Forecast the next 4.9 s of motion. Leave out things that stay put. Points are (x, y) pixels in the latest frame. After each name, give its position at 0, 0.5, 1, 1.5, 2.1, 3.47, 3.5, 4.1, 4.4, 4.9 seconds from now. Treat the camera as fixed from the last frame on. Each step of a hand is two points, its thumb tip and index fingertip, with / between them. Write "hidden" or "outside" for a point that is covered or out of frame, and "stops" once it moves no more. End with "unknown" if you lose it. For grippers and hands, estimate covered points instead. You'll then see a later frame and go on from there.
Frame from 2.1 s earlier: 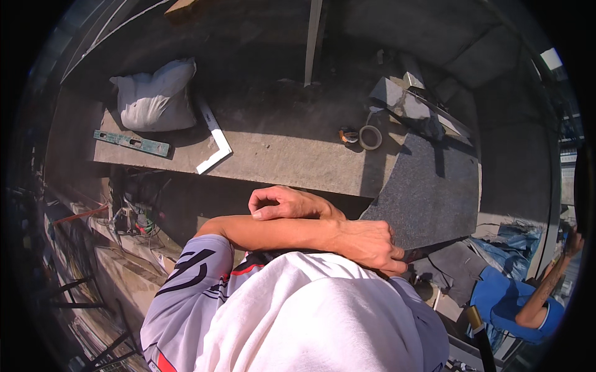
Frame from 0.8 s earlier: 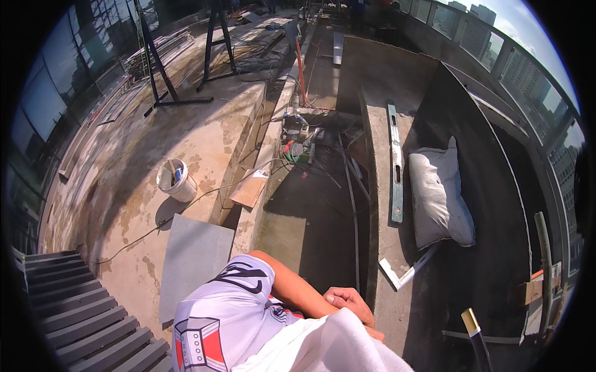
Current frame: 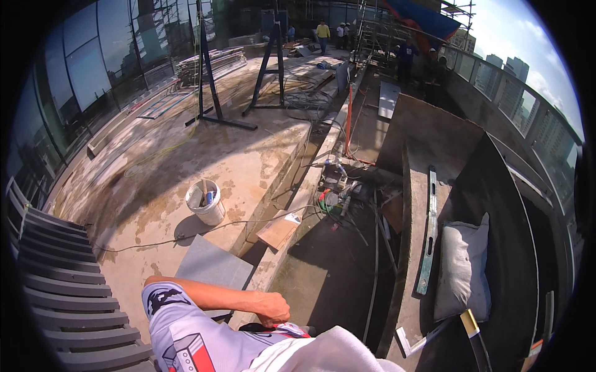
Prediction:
left hand: (268, 321)/(274, 318) (261, 350)/(275, 346) (263, 339)/(282, 343) (272, 324)/(283, 327) (273, 327)/(283, 330) (253, 363)/(263, 367) (252, 363)/(262, 367) (300, 370)/(304, 371) (302, 353)/(305, 358) outside
right hand: (388, 356)/(397, 358) outside outside outside outside outside outside outside stops

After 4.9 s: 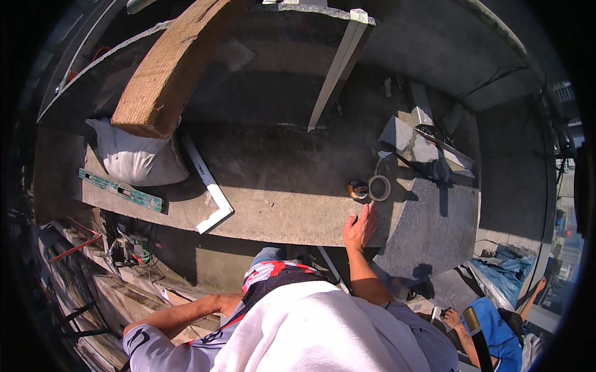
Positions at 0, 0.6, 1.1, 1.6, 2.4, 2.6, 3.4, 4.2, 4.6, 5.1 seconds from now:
dark grey stone tile offcut: hidden hidden hidden hidden hidden hidden hidden (355, 32) (331, 41) (330, 36)
left hand: (244, 327)/(258, 315) (241, 313)/(254, 300) (244, 300)/(256, 289) (228, 303)/(240, 293) (254, 308)/(262, 296) (261, 312)/(267, 299) (283, 308)/(283, 293) outside (348, 15)/(333, 14) (354, 10)/outside
right hand: (355, 215)/(368, 204) (355, 218)/(368, 206) (354, 219)/(367, 207) (352, 221)/(366, 209) (396, 178)/(397, 173) (394, 156)/(395, 150) (305, 94)/(307, 96) (343, 72)/(353, 55) (331, 76)/(331, 55) (327, 58)/(313, 59)

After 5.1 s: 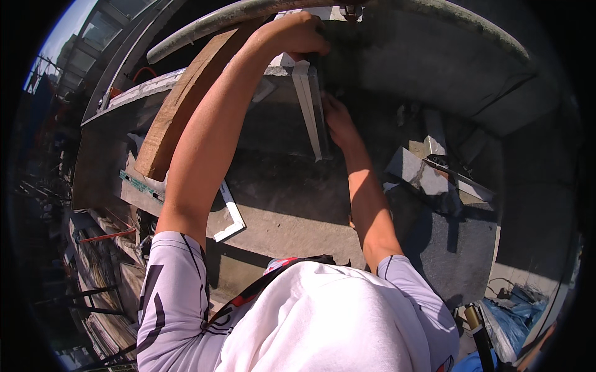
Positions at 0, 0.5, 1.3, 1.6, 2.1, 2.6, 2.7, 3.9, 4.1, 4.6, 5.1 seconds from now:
dark grey stone tile offcut: (318, 74) (327, 58) (327, 53) (327, 53) (330, 55) (330, 51) (333, 52) (332, 58) (331, 58) (377, 107) (408, 149)
left hand: (325, 50)/(319, 39) (322, 45)/(313, 26) (320, 36)/(312, 29) (317, 34)/(312, 26) (315, 32)/(314, 28) (306, 37)/(310, 26) (295, 37)/(301, 23) (286, 22)/(295, 19) (288, 24)/(296, 23) (344, 65)/(343, 55) (240, 234)/(243, 227)
right hand: (321, 94)/(313, 95) (324, 96)/(319, 89) (323, 97)/(319, 88) (322, 95)/(316, 88) (326, 92)/(316, 91) (326, 92)/(316, 92) (326, 92)/(316, 92) (327, 96)/(321, 90) (327, 94)/(320, 89) (368, 96)/(353, 94) (409, 144)/(395, 134)

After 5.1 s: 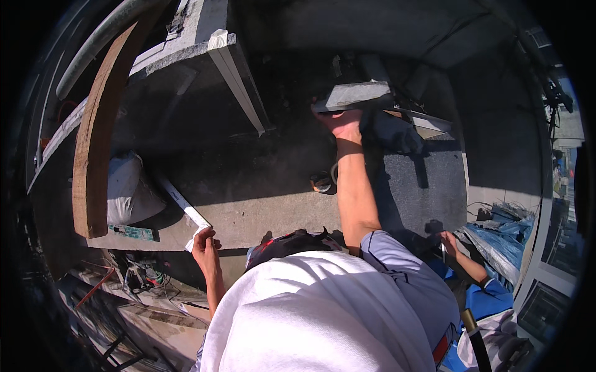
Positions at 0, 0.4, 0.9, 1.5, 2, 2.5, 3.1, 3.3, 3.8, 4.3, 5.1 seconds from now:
green spirit level: (128, 232) (128, 232) (115, 227) (135, 263) (81, 267) (160, 112) (216, 3) (233, 18) (202, 14) (238, 11) outside
dark grey stone tile offcut: (354, 97) (362, 85) (363, 80) (365, 74) stops
left hand: (209, 236)/(209, 229) (154, 232)/(150, 237) (160, 215)/(150, 231) (188, 285)/(188, 284) (160, 323)/(128, 291) unknown
right hand: (354, 93)/(337, 86) (363, 96)/(349, 92) (301, 208)/(301, 201) (147, 275)/(153, 268) (194, 289)/(155, 280) (268, 145)/(307, 95) (252, 60)/(266, 27) (256, 66)/(263, 43) (250, 82)/(257, 65) (261, 81)/(263, 63) (268, 81)/(273, 69)

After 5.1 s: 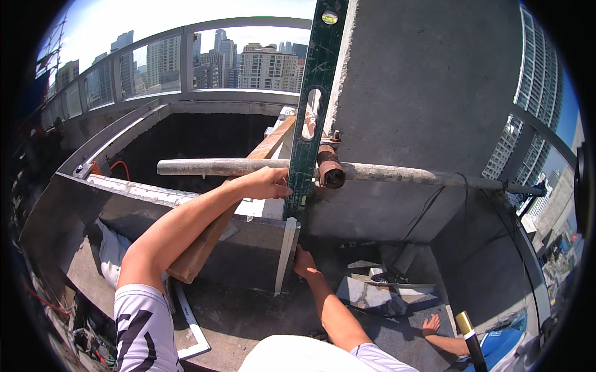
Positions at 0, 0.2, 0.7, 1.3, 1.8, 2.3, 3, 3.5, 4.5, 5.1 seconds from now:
green spirit level: (308, 135) (305, 136) (302, 136) (299, 141) (298, 142) (297, 141) (297, 142) (299, 142) (299, 144) (295, 167)
left hand: (291, 190)/(289, 186) (289, 191)/(286, 186) (288, 191)/(287, 185) (298, 185)/(299, 180) stops

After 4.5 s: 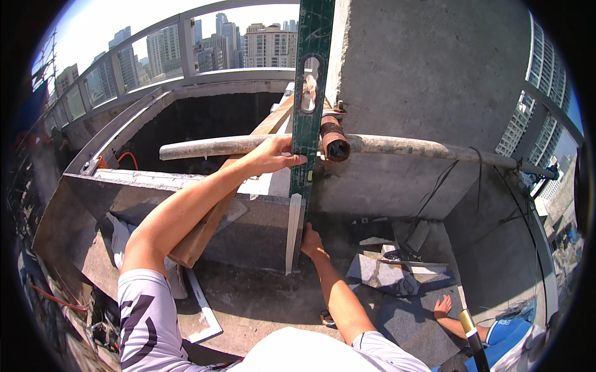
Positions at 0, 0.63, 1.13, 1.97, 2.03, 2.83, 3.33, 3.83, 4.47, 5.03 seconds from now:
green spirit level: (307, 115) (304, 139) (327, 135) (315, 113) (314, 115) (314, 114) (314, 115) (314, 115) (315, 120) (310, 156)

